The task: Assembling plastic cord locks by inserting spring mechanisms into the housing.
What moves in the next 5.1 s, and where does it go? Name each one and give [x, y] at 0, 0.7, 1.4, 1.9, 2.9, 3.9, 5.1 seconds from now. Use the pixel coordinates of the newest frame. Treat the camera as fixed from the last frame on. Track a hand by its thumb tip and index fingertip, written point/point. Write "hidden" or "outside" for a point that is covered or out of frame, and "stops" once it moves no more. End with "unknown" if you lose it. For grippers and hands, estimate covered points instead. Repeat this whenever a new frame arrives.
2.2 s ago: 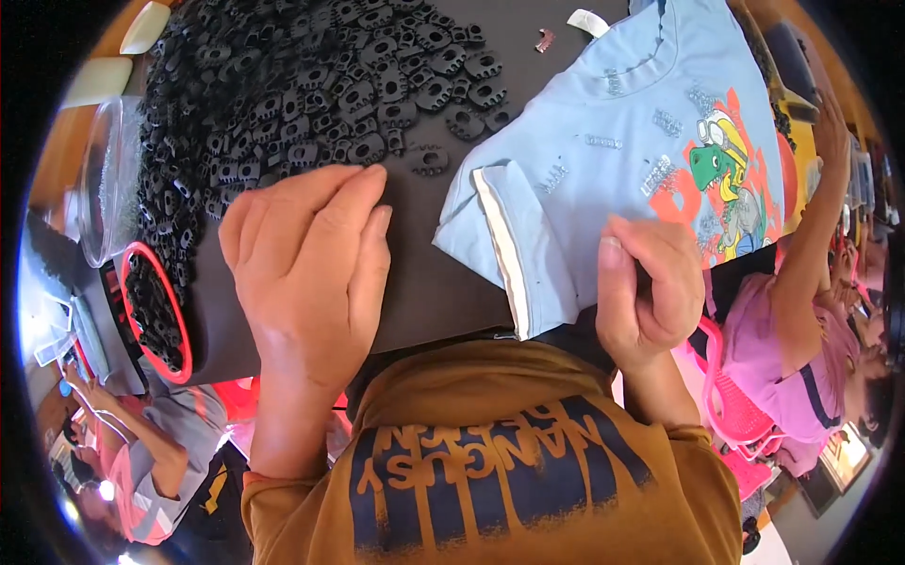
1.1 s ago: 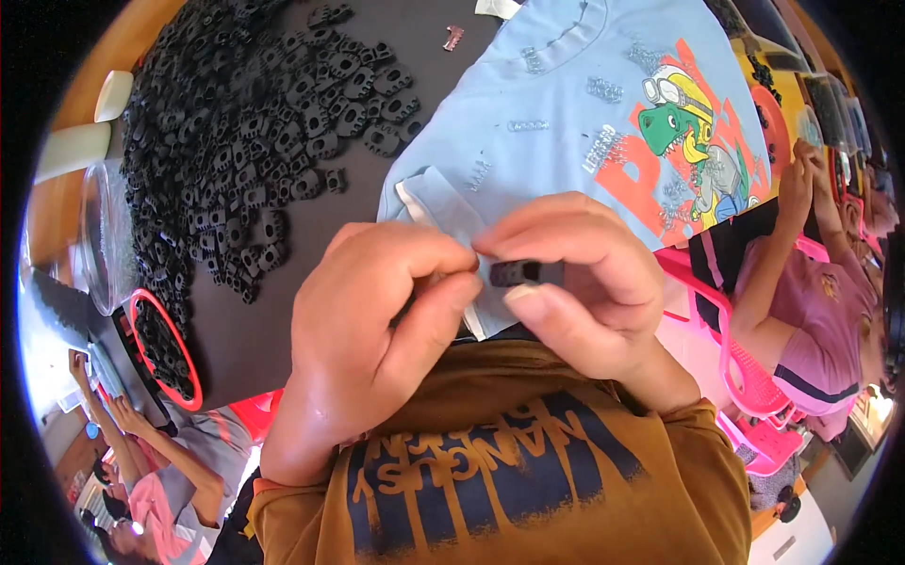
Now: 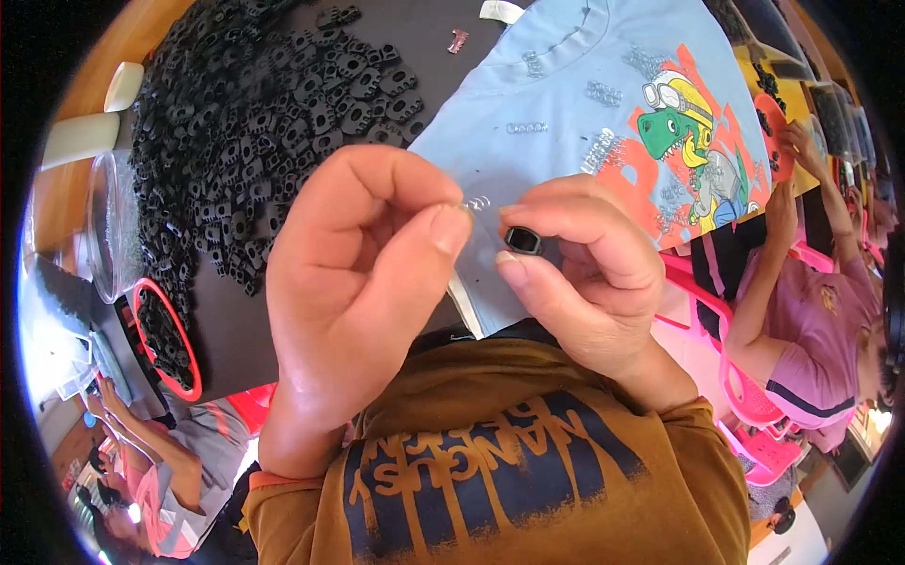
black cord lock housing: [525, 242] [559, 264] [538, 248] [516, 252] [496, 273] [507, 265] [490, 267]
small metal spring: [475, 205] [465, 181] [478, 217] [490, 252] [484, 275] [492, 268] hidden
black cord lock plunger: [341, 178] [341, 178] [341, 178] [341, 178] [341, 178] [341, 178] [464, 261]
left hand: [448, 218]/[445, 201] [426, 190]/[434, 161] [445, 205]/[453, 183] [456, 269]/[468, 251] [318, 201]/[311, 168] [321, 209]/[315, 177] [440, 270]/[453, 231]
right hand: [500, 265]/[511, 222] [514, 292]/[527, 234] [500, 278]/[532, 223] [491, 272]/[512, 231] [480, 299]/[484, 253] [486, 295]/[494, 251] [481, 288]/[487, 257]

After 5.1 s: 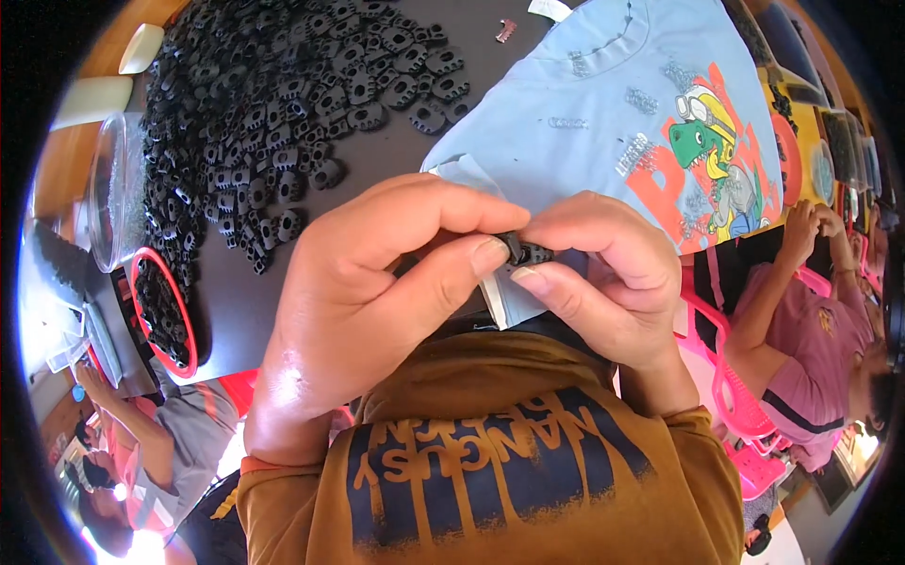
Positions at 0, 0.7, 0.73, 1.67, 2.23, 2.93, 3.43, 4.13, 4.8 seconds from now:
black cord lock housing: [532, 254] [539, 252] [541, 249] [629, 155] hidden hidden hidden hidden hidden
black cord lock plunger: [508, 246] [525, 249] [526, 246] [604, 149] hidden hidden hidden hidden hidden
black cord lock housing: hidden hidden hidden hidden hidden hidden hidden [478, 213] [483, 281]
left hand: [484, 253]/[499, 215] [498, 254]/[504, 229] [500, 255]/[510, 226] [450, 264]/[468, 192] [386, 258]/[398, 219] [328, 209]/[328, 175] [371, 145]/[372, 112] [447, 222]/[436, 144] [543, 142]/[568, 114]
right hand: [520, 275]/[530, 244] [525, 275]/[538, 248] [523, 272]/[537, 244] [621, 194]/[620, 152] unknown

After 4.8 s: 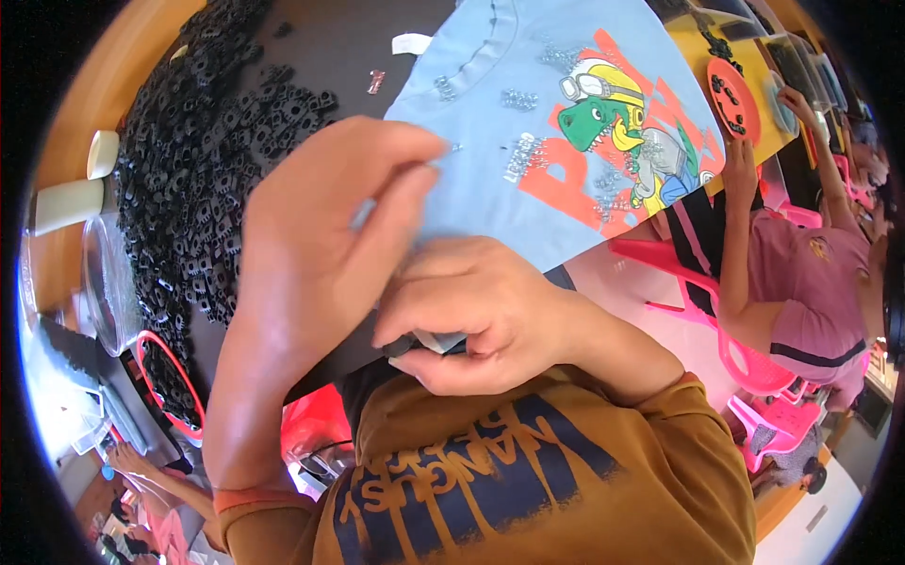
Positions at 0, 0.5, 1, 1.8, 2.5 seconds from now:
black cord lock housing: [389, 317] [404, 359] [404, 356] [403, 352] [416, 310]
tangled bunch of metal springs: [522, 153] [522, 153] [484, 147] [465, 148] [397, 160]
left hand: [406, 184]/[420, 150] [448, 172]/[475, 140] [465, 163]/[470, 134] [447, 153]/[449, 138] [362, 173]/[383, 143]
right hand: [411, 354]/[391, 343] [416, 373]/[411, 354] [415, 377]/[410, 353] [410, 362]/[401, 352] [422, 331]/[400, 310]

